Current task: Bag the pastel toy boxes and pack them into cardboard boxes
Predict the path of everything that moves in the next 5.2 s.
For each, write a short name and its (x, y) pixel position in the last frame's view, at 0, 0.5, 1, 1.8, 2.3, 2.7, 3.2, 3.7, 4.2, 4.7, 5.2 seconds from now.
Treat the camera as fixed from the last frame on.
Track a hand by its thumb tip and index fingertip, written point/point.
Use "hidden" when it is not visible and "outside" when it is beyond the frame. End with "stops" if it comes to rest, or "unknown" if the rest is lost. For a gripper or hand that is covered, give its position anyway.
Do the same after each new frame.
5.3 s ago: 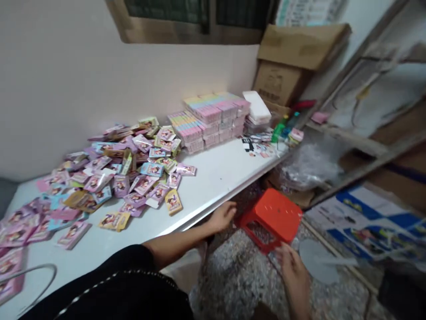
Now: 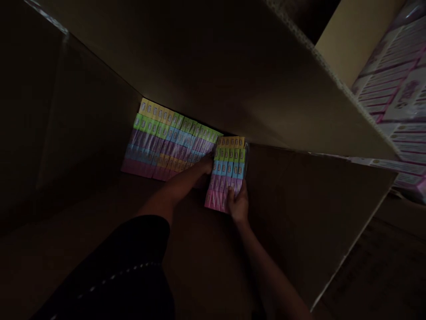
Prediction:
bagged bundle of pastel toy boxes: (227, 172) (227, 174) (227, 161) stops
right hand: (231, 187)/(243, 179) (218, 197)/(241, 184) (222, 185)/(228, 174) (211, 168)/(215, 154) (212, 168)/(215, 160) (211, 169)/(210, 160) (209, 167)/(213, 156) (212, 169)/(218, 159) (212, 171)/(216, 158) (212, 171)/(217, 158) (212, 171)/(210, 162)

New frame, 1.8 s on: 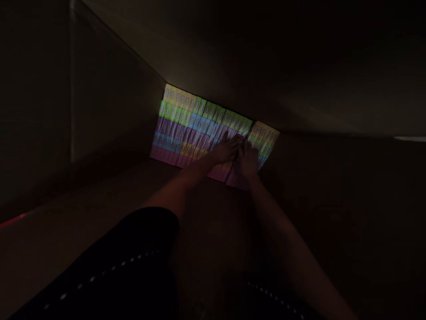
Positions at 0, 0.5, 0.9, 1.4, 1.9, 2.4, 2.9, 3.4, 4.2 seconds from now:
left hand: (236, 156)/(245, 143) (231, 156)/(239, 156) (228, 154)/(236, 155) (230, 158)/(237, 147) (235, 154)/(244, 144) (250, 133)/(254, 126) (247, 134)/(250, 126) (247, 138)/(248, 129) (246, 137)/(252, 125)
right hand: (234, 159)/(239, 143) (236, 159)/(239, 150) (234, 160)/(234, 150) (232, 158)/(238, 146) (235, 161)/(243, 150) (235, 162)/(240, 148) (235, 163)/(242, 149) (235, 163)/(234, 153) (237, 165)/(232, 158)

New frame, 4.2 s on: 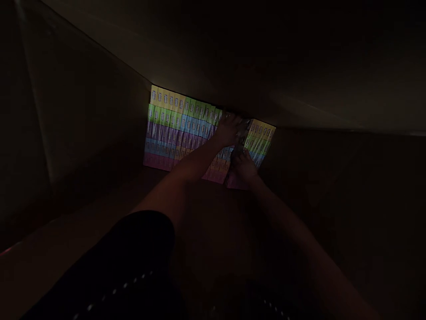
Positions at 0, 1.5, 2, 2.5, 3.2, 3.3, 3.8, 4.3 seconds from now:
left hand: (241, 135)/(247, 123) (240, 139)/(247, 136) (231, 147)/(238, 150) (229, 149)/(238, 148) (231, 165)/(237, 154) (233, 167)/(238, 158) (233, 168)/(237, 157) unknown
right hand: (235, 165)/(229, 158) (221, 156)/(223, 149) unknown

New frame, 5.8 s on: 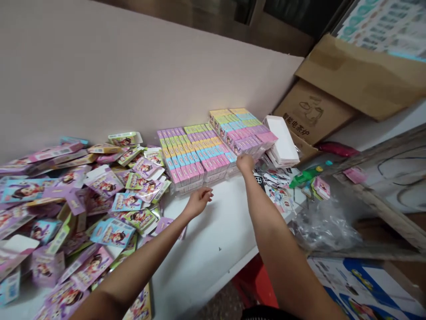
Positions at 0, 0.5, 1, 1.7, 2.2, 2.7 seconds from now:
bagged bundle of pastel toy boxes: (234, 132) (228, 216) outside hidden outside outside
left hand: (213, 191)/(213, 191) (206, 199)/(228, 202) unknown
right hand: (238, 156)/(238, 159) (197, 284)/(196, 290) unknown

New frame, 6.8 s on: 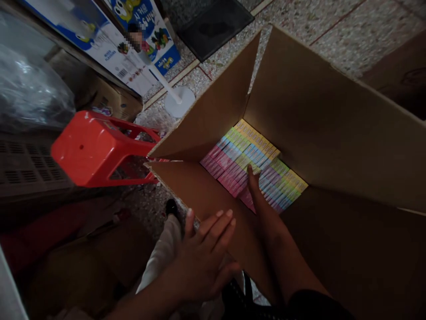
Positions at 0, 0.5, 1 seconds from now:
bagged bundle of pastel toy boxes: (248, 166) (232, 184) hidden
left hand: (236, 262)/(238, 222) (248, 285)/(244, 228) outside

